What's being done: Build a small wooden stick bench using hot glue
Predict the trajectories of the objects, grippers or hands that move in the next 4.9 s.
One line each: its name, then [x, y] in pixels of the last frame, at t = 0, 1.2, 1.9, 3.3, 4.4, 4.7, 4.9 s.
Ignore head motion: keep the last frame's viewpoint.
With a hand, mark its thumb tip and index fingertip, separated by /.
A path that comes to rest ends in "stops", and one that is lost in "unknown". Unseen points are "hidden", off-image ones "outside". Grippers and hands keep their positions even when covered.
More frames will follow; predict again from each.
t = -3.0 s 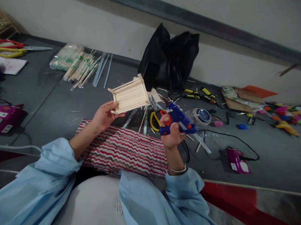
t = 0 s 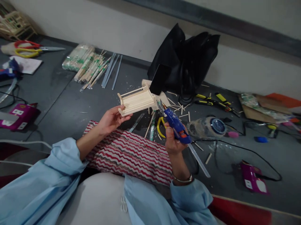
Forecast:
small wooden stick bench: [137, 101] [129, 105] [133, 108] stops
blue hot glue gun: [176, 124] [229, 124] [223, 124] [221, 129] stops
short wooden stick: hidden hidden hidden [147, 107] [134, 118] stops
left hand: [124, 107]/[127, 106] [130, 112]/[128, 110] [132, 121]/[135, 120] [121, 117]/[126, 113] [126, 117]/[129, 117] stops
right hand: [168, 125]/[168, 126] [212, 121]/[224, 125] [208, 126]/[233, 120] [150, 110]/[150, 111] [138, 118]/[139, 119] [139, 120]/[138, 115] [150, 114]/[148, 112]

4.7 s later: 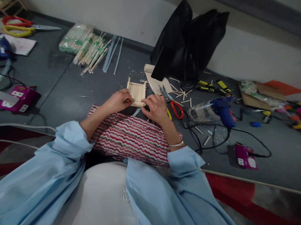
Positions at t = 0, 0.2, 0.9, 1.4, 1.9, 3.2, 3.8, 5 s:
short wooden stick: [137, 104] [136, 102] [132, 95] [132, 89] [150, 100] [148, 94] [146, 95] [150, 100]
long wooden stick: [154, 114] [154, 114] [154, 114] [158, 118] [155, 112] [149, 113] [150, 116] [209, 87]
left hand: [129, 101]/[132, 103] [131, 101]/[133, 101] [123, 93]/[124, 94] [126, 92]/[126, 92] [143, 104]/[143, 105] [142, 104]/[143, 99] [141, 103]/[142, 97] [144, 108]/[146, 106]
right hand: [143, 106]/[141, 101] [153, 100]/[151, 98] [154, 113]/[150, 109] [159, 115]/[155, 116] [155, 113]/[151, 113] [147, 113]/[145, 113] [147, 116]/[144, 115] [178, 94]/[178, 94]

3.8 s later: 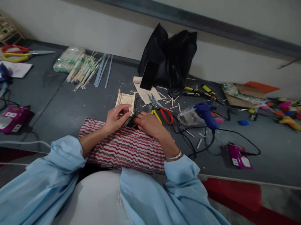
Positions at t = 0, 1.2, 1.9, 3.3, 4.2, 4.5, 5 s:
scissors with red and yellow handles: [160, 111] [160, 111] [160, 111] [159, 110] [136, 117] stops
short wooden stick: [133, 105] [137, 110] [133, 118] stops
long wooden stick: [135, 126] [172, 100] [145, 107] [104, 117] [103, 109] [105, 111] [105, 112]
left hand: [130, 112]/[131, 107] [134, 117]/[135, 114] [128, 109]/[129, 112] [120, 101]/[120, 95] [125, 109]/[126, 108] [126, 109]/[127, 110] [125, 111]/[127, 111]
right hand: [138, 124]/[136, 123] [162, 102]/[163, 102] [150, 102]/[148, 108] [156, 110]/[161, 103] [132, 121]/[131, 109] [138, 119]/[131, 109] [138, 119]/[129, 108]

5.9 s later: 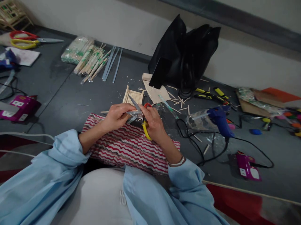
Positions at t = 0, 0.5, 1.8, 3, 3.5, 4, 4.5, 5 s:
scissors with red and yellow handles: [144, 117] [144, 117] [144, 117] [148, 116] [160, 109] [165, 110] stops
long wooden stick: [118, 112] [118, 112] [119, 111] [120, 105] [109, 93] [133, 107] [137, 113] [137, 113]
left hand: [130, 111]/[136, 112] [134, 113]/[137, 113] [132, 112]/[137, 111] [134, 110]/[140, 106] [99, 84]/[98, 81] [130, 99]/[126, 98] [122, 113]/[126, 109] [122, 110]/[125, 110]
right hand: [144, 120]/[136, 103] [142, 121]/[136, 109] [144, 119]/[138, 109] [146, 114]/[145, 106] [159, 110]/[162, 104] [143, 113]/[140, 107] [146, 115]/[145, 116] [143, 115]/[142, 116]

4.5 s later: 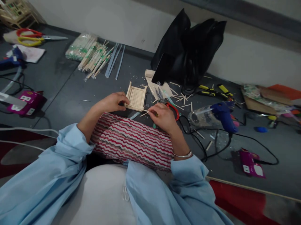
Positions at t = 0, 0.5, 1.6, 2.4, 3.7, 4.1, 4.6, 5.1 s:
scissors with red and yellow handles: [169, 106] [169, 106] [169, 106] [169, 106] [162, 108] [162, 106] [149, 111] [146, 113]
long wooden stick: [140, 109] [140, 109] [141, 110] [143, 109] [147, 89] [144, 83] [142, 76] [153, 91]
left hand: [125, 109]/[129, 105] [125, 106]/[128, 106] [127, 106]/[128, 107] [136, 111]/[137, 102] [132, 97]/[131, 102] [131, 94]/[131, 99] [129, 93]/[130, 96] [136, 100]/[134, 106]
right hand: [149, 111]/[148, 113] [146, 111]/[145, 113] [144, 109]/[144, 112] [146, 110]/[147, 113] [160, 109]/[170, 100] [161, 109]/[165, 103] [144, 113]/[146, 103] [142, 113]/[140, 104]

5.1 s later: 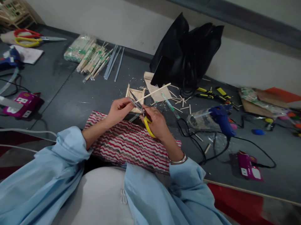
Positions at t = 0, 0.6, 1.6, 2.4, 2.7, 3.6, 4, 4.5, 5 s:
scissors with red and yellow handles: [145, 116] [146, 116] [146, 116] [145, 115] [146, 116] [163, 109] [167, 109] stops
long wooden stick: [151, 94] [157, 98] [157, 97] [156, 98] [153, 94] [148, 91] [143, 111] hidden hidden
left hand: [135, 103]/[133, 109] [138, 105]/[137, 108] [139, 107]/[139, 108] [138, 106]/[136, 110] [137, 104]/[134, 109] [132, 100]/[134, 101] [135, 109]/[136, 111] [134, 104]/[135, 107] [137, 105]/[138, 106]
right hand: [141, 116]/[139, 106] [143, 116]/[140, 106] [143, 116]/[141, 106] [143, 119]/[140, 105] [143, 121]/[140, 107] [163, 107]/[169, 100] [144, 111]/[147, 111] [159, 105]/[159, 108] [154, 108]/[153, 106]

